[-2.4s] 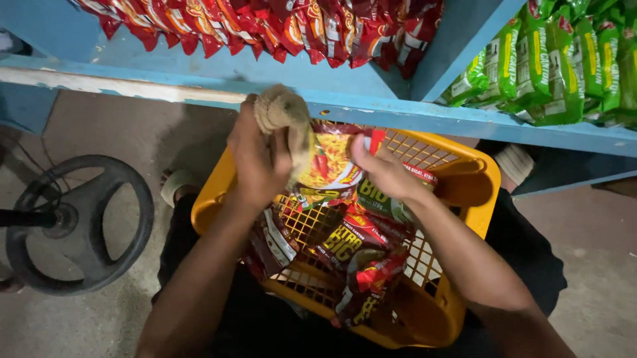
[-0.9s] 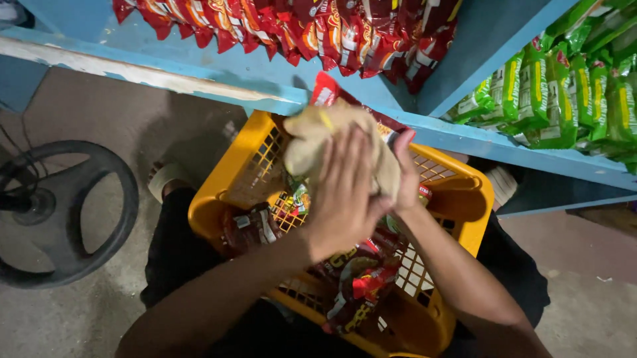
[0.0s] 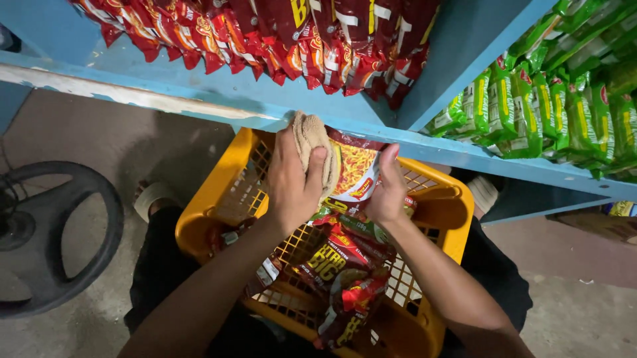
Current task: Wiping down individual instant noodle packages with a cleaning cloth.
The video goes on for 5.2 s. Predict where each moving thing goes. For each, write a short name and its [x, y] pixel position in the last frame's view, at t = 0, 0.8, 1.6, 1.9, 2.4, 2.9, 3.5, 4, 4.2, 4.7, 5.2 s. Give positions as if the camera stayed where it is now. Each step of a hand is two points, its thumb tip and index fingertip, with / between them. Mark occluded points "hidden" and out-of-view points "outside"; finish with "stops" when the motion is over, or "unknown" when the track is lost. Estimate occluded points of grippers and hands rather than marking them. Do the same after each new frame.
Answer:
beige cleaning cloth: [315, 147] [311, 152] [311, 150] [303, 151] [322, 158] [316, 150] [334, 165] [331, 158] stops
maroon Xtra Big noodle packet: [350, 174] [348, 177] [347, 176] [345, 180] [361, 170] [356, 155] [389, 137] [377, 151] stops
left hand: [319, 146]/[303, 122] [313, 146]/[301, 135] [310, 144]/[302, 138] [300, 135]/[298, 135] [347, 181]/[316, 132] [349, 183]/[314, 137] [375, 213]/[347, 161] [343, 163]/[321, 135] [344, 167]/[319, 136] [339, 162]/[319, 136] [337, 165]/[319, 140]
right hand: [401, 143]/[358, 129] [395, 148]/[360, 128] [390, 135]/[356, 130] [383, 153]/[346, 146] [393, 152]/[351, 138] [397, 149]/[368, 153] [439, 135]/[417, 122] [424, 127]/[397, 120] stops

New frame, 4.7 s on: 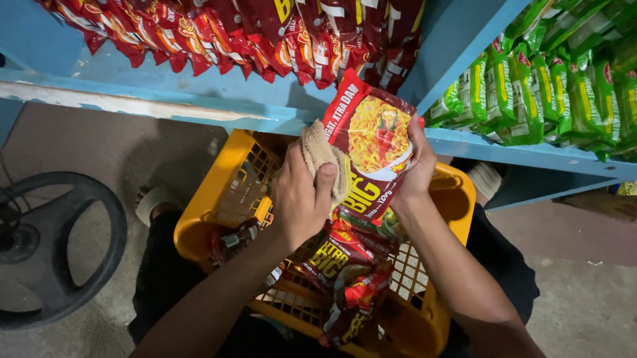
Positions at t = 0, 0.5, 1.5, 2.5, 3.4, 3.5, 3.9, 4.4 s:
beige cleaning cloth: [322, 157] [323, 157] [326, 162] [340, 165] [344, 174] [346, 169] [356, 176] [303, 155]
maroon Xtra Big noodle packet: [368, 145] [369, 147] [369, 147] [359, 144] [348, 135] [349, 131] [377, 132] [338, 180]
left hand: [331, 162]/[311, 135] [330, 166]/[311, 139] [336, 170]/[317, 143] [378, 215]/[342, 164] [385, 227]/[383, 190] [384, 223]/[379, 181] [385, 239]/[385, 203] [283, 150]/[300, 123]
right hand: [418, 118]/[391, 114] [418, 117]/[390, 114] [417, 117]/[387, 119] [403, 131]/[380, 150] [391, 138]/[372, 151] [385, 142]/[374, 159] [417, 131]/[393, 134] [355, 156]/[341, 184]

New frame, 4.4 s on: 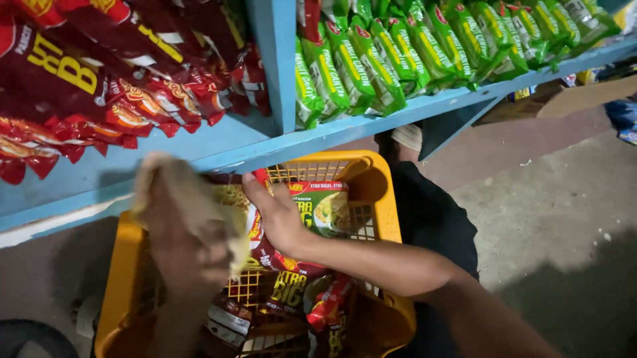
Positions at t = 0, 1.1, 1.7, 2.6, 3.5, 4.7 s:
beige cleaning cloth: [194, 207] [227, 229] [164, 194] [232, 209] [119, 214] [180, 214]
maroon Xtra Big noodle packet: [247, 214] [284, 158] [239, 156] [266, 168] [202, 185] [268, 234]
left hand: [169, 210]/[175, 177] [222, 223]/[217, 190] [216, 223]/[212, 227] [282, 232]/[256, 209] [122, 205]/[95, 186] [235, 241]/[205, 217]
right hand: [254, 183]/[252, 215] [317, 121]/[295, 117] [283, 131]/[267, 138] [293, 170]/[284, 171] [276, 145]/[231, 138] [272, 221]/[274, 240]

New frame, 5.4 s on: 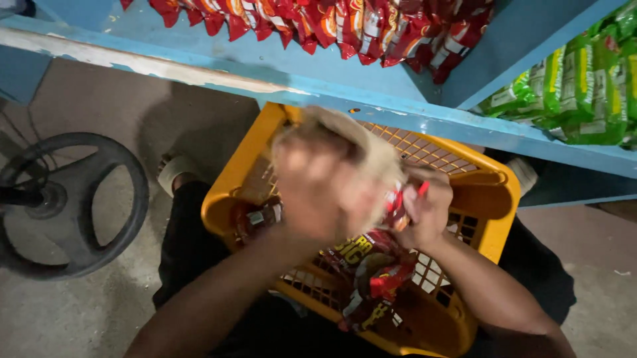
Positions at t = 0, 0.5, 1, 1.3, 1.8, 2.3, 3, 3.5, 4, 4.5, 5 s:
beige cleaning cloth: [353, 154] [354, 163] [383, 149] [361, 121] [377, 137] [343, 147] [363, 168] [372, 176] [348, 147] [339, 149] [359, 158]
maroon Xtra Big noodle packet: [396, 204] [386, 193] [409, 148] [422, 123] [429, 110] [393, 152] [468, 119] [473, 124] [431, 138] [400, 156] [428, 136]
left hand: [374, 181]/[370, 165] [373, 192]/[356, 163] [432, 226]/[417, 179] [413, 174]/[401, 138] [430, 212]/[412, 171] [337, 123]/[353, 128] [380, 153]/[373, 149] [373, 160]/[380, 159] [347, 127]/[357, 130] [339, 121]/[348, 131] [364, 133]/[368, 137]
right hand: [402, 199]/[399, 189] [381, 196]/[384, 207] [430, 174]/[426, 172] [474, 150]/[463, 153] [492, 138]/[478, 137] [458, 141]/[447, 154] [519, 123]/[495, 111] [526, 118]/[497, 107] [515, 113]/[490, 108] [464, 125]/[455, 147] [507, 120]/[475, 117]

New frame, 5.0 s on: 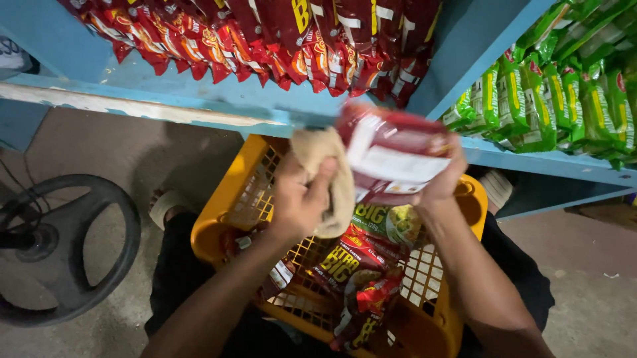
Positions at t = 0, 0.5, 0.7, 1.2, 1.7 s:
beige cleaning cloth: [326, 179] [337, 187] [296, 172] [283, 205] [261, 181]
maroon Xtra Big noodle packet: [393, 157] [415, 138] [390, 152] [355, 181] [379, 150]
left hand: [328, 158]/[333, 161] [335, 172]/[336, 174] [326, 172]/[319, 158] [241, 136]/[288, 161] [277, 190]/[268, 186]
right hand: [457, 138]/[430, 138] [449, 133]/[431, 127] [434, 144]/[419, 141] [404, 154]/[394, 164] [432, 148]/[423, 144]

